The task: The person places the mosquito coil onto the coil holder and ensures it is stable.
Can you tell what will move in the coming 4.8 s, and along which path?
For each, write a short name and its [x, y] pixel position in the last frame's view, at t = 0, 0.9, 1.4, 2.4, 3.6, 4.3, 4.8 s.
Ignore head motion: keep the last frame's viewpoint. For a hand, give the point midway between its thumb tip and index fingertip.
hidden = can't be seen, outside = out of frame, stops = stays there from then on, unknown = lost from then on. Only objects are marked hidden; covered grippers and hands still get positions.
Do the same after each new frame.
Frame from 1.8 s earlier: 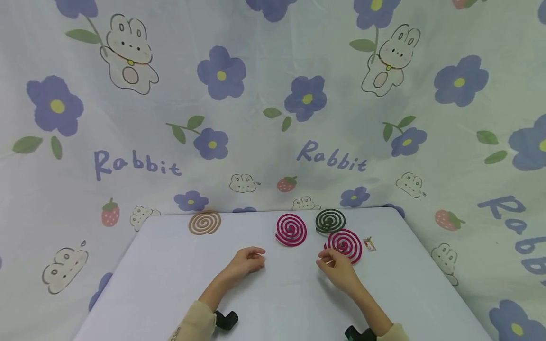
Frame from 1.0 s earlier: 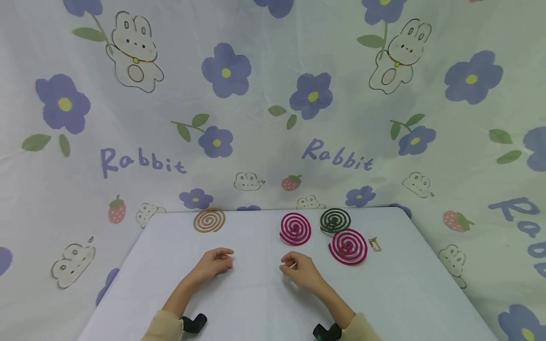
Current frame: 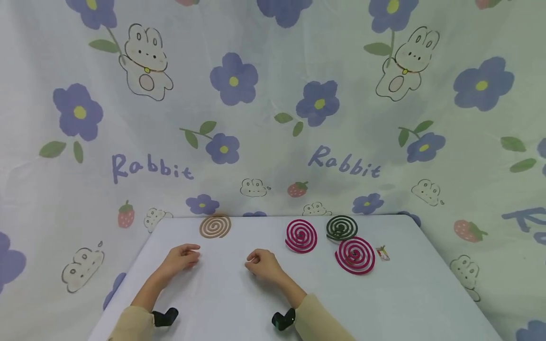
beige spiral mosquito coil: [215, 226] [215, 226] [215, 226] [215, 225] [214, 226] [220, 228] [229, 230]
left hand: [191, 254] [183, 236] [182, 234] [191, 235] [195, 231] [200, 232] [209, 235]
right hand: [240, 266] [230, 238] [229, 233] [224, 232] [221, 232] [226, 230] [232, 232]

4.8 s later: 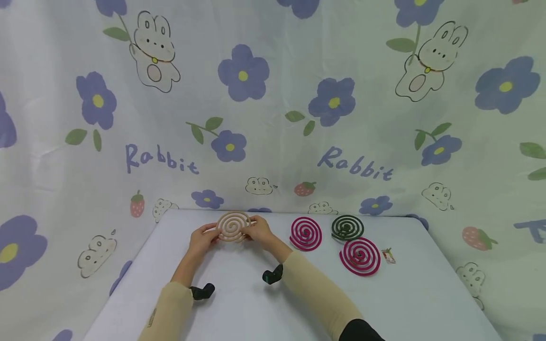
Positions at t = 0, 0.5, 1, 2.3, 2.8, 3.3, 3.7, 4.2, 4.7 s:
beige spiral mosquito coil: [234, 226] [246, 230] [258, 230] [301, 239] [314, 245] [326, 257] [332, 262] [345, 266] [360, 268]
left hand: [214, 229] [225, 232] [237, 231] [279, 235] [297, 242] [309, 253] [318, 258] [331, 261] [344, 263]
right hand: [237, 228] [246, 232] [258, 230] [303, 233] [320, 242] [329, 257] [336, 262] [349, 266] [363, 270]

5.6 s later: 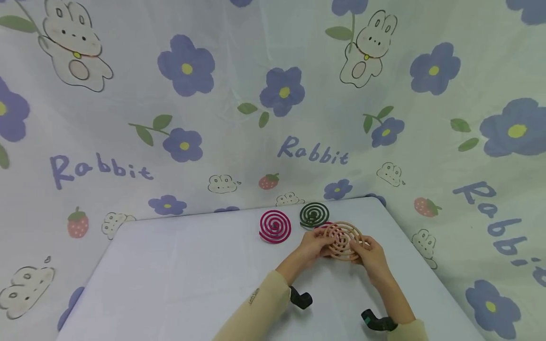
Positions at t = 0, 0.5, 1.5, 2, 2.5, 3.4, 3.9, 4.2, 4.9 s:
beige spiral mosquito coil: [343, 242] [351, 232] [358, 225] [357, 228] stops
left hand: [332, 237] [340, 229] [346, 223] [346, 228] stops
right hand: [349, 242] [357, 234] [364, 227] [362, 231] stops

